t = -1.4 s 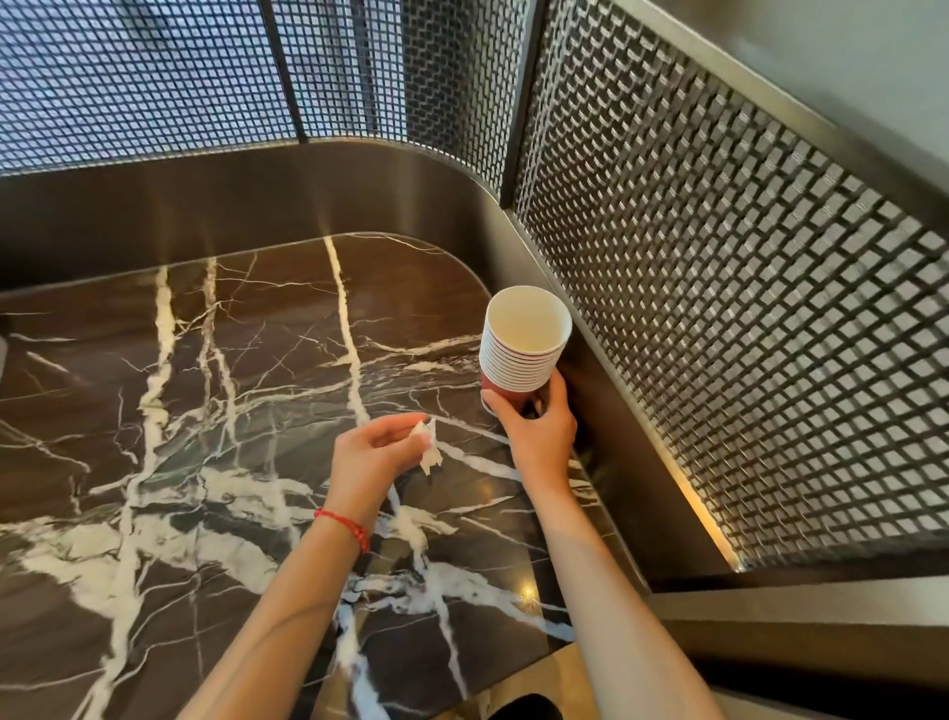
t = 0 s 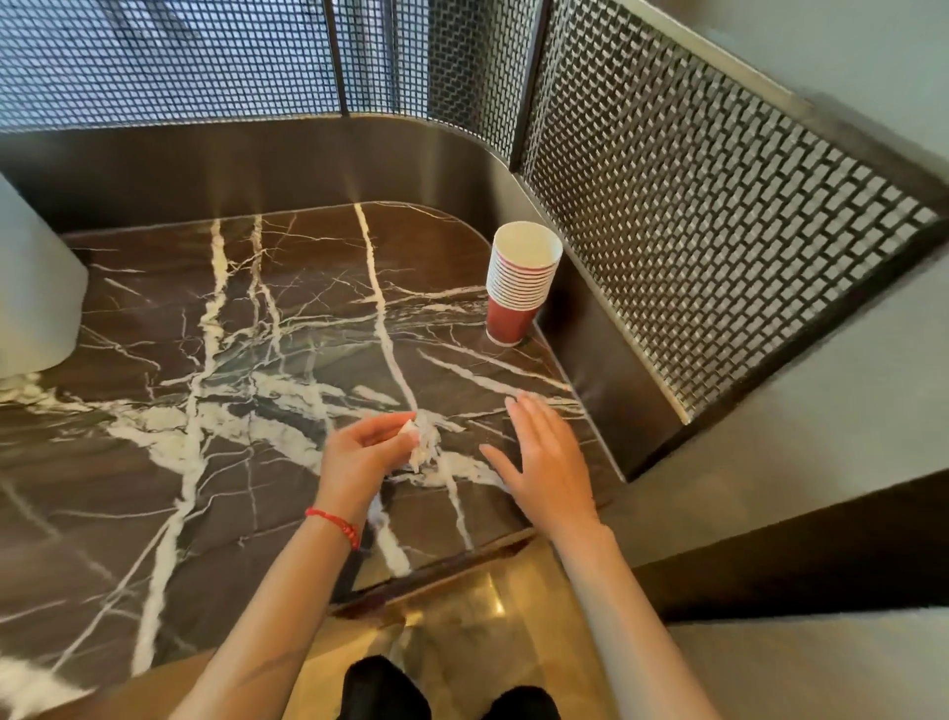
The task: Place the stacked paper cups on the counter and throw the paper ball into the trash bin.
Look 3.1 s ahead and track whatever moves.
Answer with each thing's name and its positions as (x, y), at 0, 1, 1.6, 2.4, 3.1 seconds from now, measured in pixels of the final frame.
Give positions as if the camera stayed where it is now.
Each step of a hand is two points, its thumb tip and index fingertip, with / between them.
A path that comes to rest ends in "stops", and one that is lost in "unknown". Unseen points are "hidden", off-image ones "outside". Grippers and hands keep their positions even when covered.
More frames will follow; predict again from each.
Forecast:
crumpled white paper ball: (417, 442) (451, 657) (438, 615) (433, 553) hidden
brown trash bin flap: hidden (451, 596) (435, 557) (436, 547) (444, 583)
left hand: (416, 429)/(415, 414) (451, 650)/(441, 634) (432, 603)/(427, 594) (413, 558)/(414, 553) (449, 637)/(432, 602)
right hand: (483, 445)/(509, 397) (505, 649)/(509, 592) (483, 595)/(477, 549) (480, 580)/(475, 540) (506, 640)/(503, 583)

